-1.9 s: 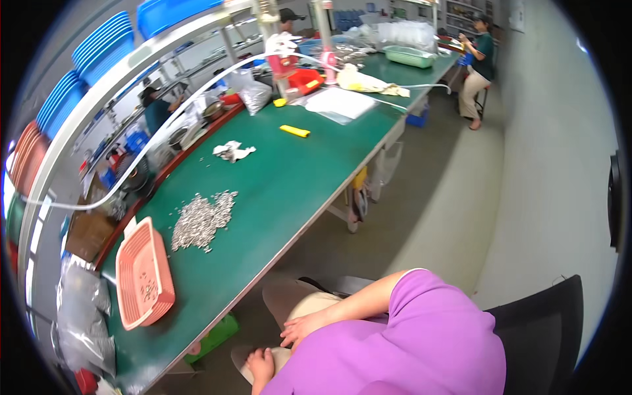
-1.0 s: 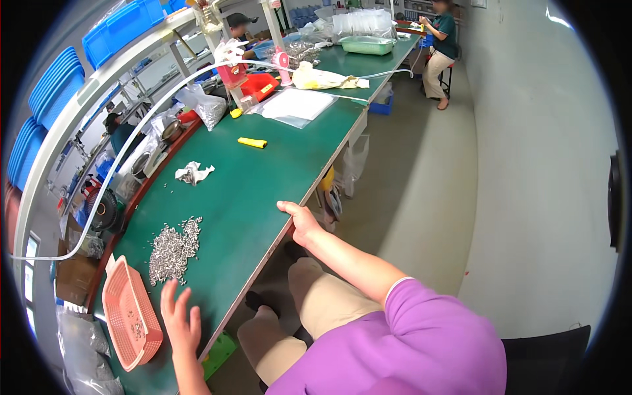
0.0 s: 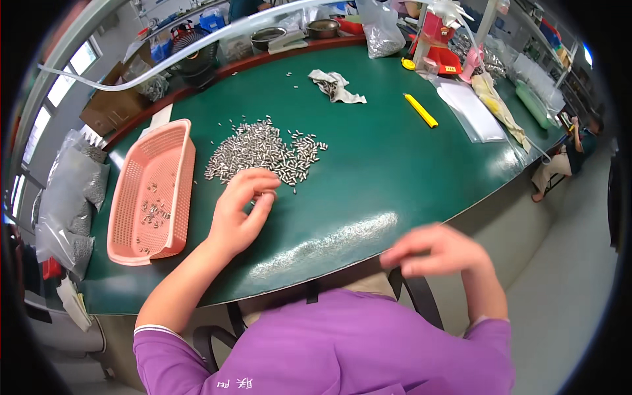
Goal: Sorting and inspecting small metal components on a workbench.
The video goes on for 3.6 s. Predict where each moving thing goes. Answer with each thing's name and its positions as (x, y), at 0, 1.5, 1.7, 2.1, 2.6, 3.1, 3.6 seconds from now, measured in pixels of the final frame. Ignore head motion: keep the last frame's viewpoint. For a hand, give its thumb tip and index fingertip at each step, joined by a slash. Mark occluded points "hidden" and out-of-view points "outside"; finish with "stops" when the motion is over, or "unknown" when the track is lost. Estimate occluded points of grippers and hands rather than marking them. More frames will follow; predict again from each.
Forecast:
left hand: (270, 196)/(277, 183) (310, 188)/(307, 182) (305, 183)/(308, 182) (295, 173)/(308, 180) (299, 177)/(306, 175) (301, 181)/(305, 178) unknown
right hand: (406, 271)/(388, 258) (311, 185)/(307, 172) (317, 170)/(307, 158) (338, 125)/(329, 123) (339, 128)/(327, 125) (332, 128)/(322, 107) (333, 134)/(321, 104)

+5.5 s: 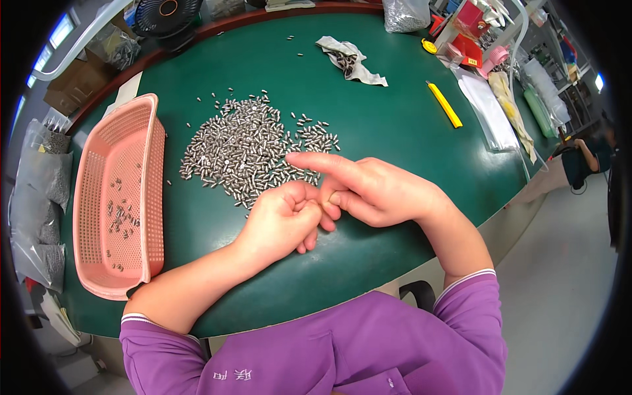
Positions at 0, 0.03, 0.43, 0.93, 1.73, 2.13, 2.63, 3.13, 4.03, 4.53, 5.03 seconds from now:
small silver metal component: hidden hidden (303, 208) (300, 204) hidden hidden hidden (303, 197) (295, 194) stops
left hand: (316, 206)/(327, 212) (315, 205)/(326, 212) (319, 202)/(328, 205) (323, 200)/(326, 201) (319, 209)/(329, 221) (326, 215)/(332, 220) (320, 217)/(321, 229) (319, 199)/(330, 187) (314, 198)/(317, 188) stops
right hand: (338, 202)/(294, 160) (338, 201)/(294, 159) (340, 193)/(298, 149) (340, 191)/(298, 149) (341, 205)/(290, 172) (342, 200)/(294, 170) (344, 211)/(291, 181) (341, 193)/(308, 162) (333, 199)/(339, 199) stops

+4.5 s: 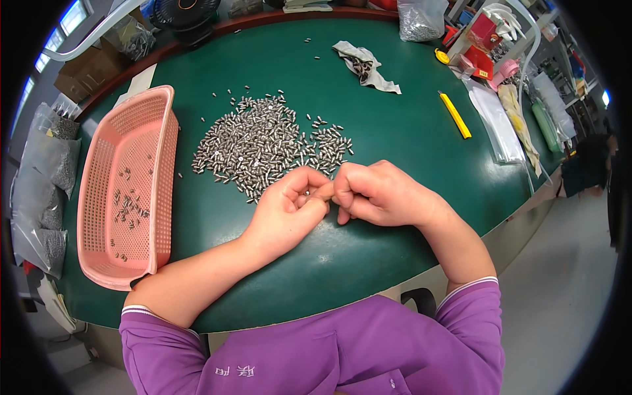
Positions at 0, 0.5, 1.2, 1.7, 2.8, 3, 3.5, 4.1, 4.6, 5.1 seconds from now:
left hand: (327, 199)/(330, 191) (325, 198)/(329, 189) (322, 200)/(329, 189) (320, 199)/(329, 188) (324, 190)/(325, 190) (324, 195)/(327, 191) (316, 186)/(312, 157) (309, 183)/(307, 162) stops
right hand: (347, 200)/(350, 199) (347, 197)/(351, 197) (347, 198)/(351, 197) (346, 200)/(350, 199) (348, 196)/(352, 197) (345, 199)/(350, 199) (350, 182)/(365, 183) (348, 214)/(359, 222) (349, 222)/(358, 224) (350, 216)/(348, 222)

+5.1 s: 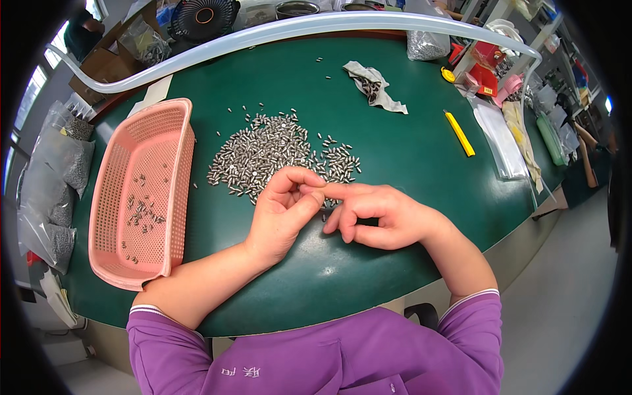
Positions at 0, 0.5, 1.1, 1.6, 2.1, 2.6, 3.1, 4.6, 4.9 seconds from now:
yellow utility knife: (459, 134) (459, 134) (459, 134) (418, 107) (310, 173) (315, 178) (314, 201) (328, 213) (328, 212)
left hand: (317, 197)/(317, 181) (315, 201)/(314, 189) (314, 205)/(316, 187) (324, 188)/(334, 189) (320, 183)/(326, 162) (321, 185)/(333, 171) (314, 193)/(327, 214) (332, 203)/(340, 223) (331, 201)/(338, 220)
right hand: (357, 231)/(354, 237) (357, 232)/(352, 239) (400, 150)/(393, 142) (427, 110)/(412, 110) (330, 179)/(317, 182) (330, 178)/(315, 183) (359, 172)/(362, 166) (363, 173)/(370, 169) (362, 170)/(370, 167)

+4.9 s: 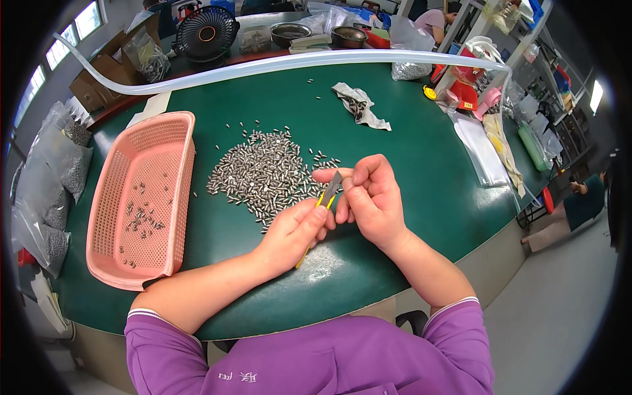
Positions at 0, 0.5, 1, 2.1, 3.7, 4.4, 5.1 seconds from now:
yellow utility knife: (319, 218) (318, 217) (316, 215) (317, 216) (316, 216) (316, 217) (286, 191)
left hand: (322, 207)/(329, 226) (320, 204)/(328, 225) (320, 204)/(327, 224) (319, 203)/(328, 223) (315, 197)/(327, 219) (318, 198)/(327, 220) (312, 194)/(304, 189)
right hand: (350, 178)/(357, 176) (349, 179)/(354, 177) (351, 177)/(357, 175) (350, 177)/(355, 176) (345, 181)/(350, 178) (344, 180)/(349, 179) (335, 190)/(339, 190)

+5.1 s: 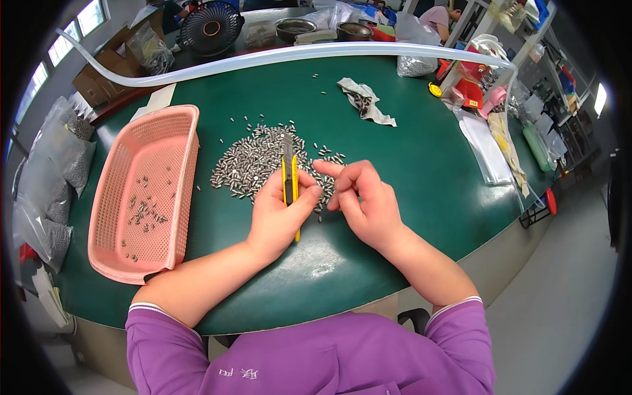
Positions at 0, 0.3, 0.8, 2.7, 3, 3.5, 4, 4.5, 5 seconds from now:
yellow utility knife: (291, 185) (292, 175) (293, 178) (293, 179) (294, 187) (316, 199) stops
left hand: (317, 188)/(309, 183) (311, 183)/(307, 176) (312, 184)/(306, 181) (313, 185)/(307, 183) (313, 183)/(310, 186) (329, 202)/(332, 209) (328, 200)/(331, 207) (322, 193)/(326, 208) (324, 193)/(326, 210)
right hand: (341, 185)/(344, 185) (333, 203)/(332, 203) (330, 210)/(329, 203) (331, 212)/(337, 212) (340, 207)/(342, 212) (347, 205)/(351, 212) stops

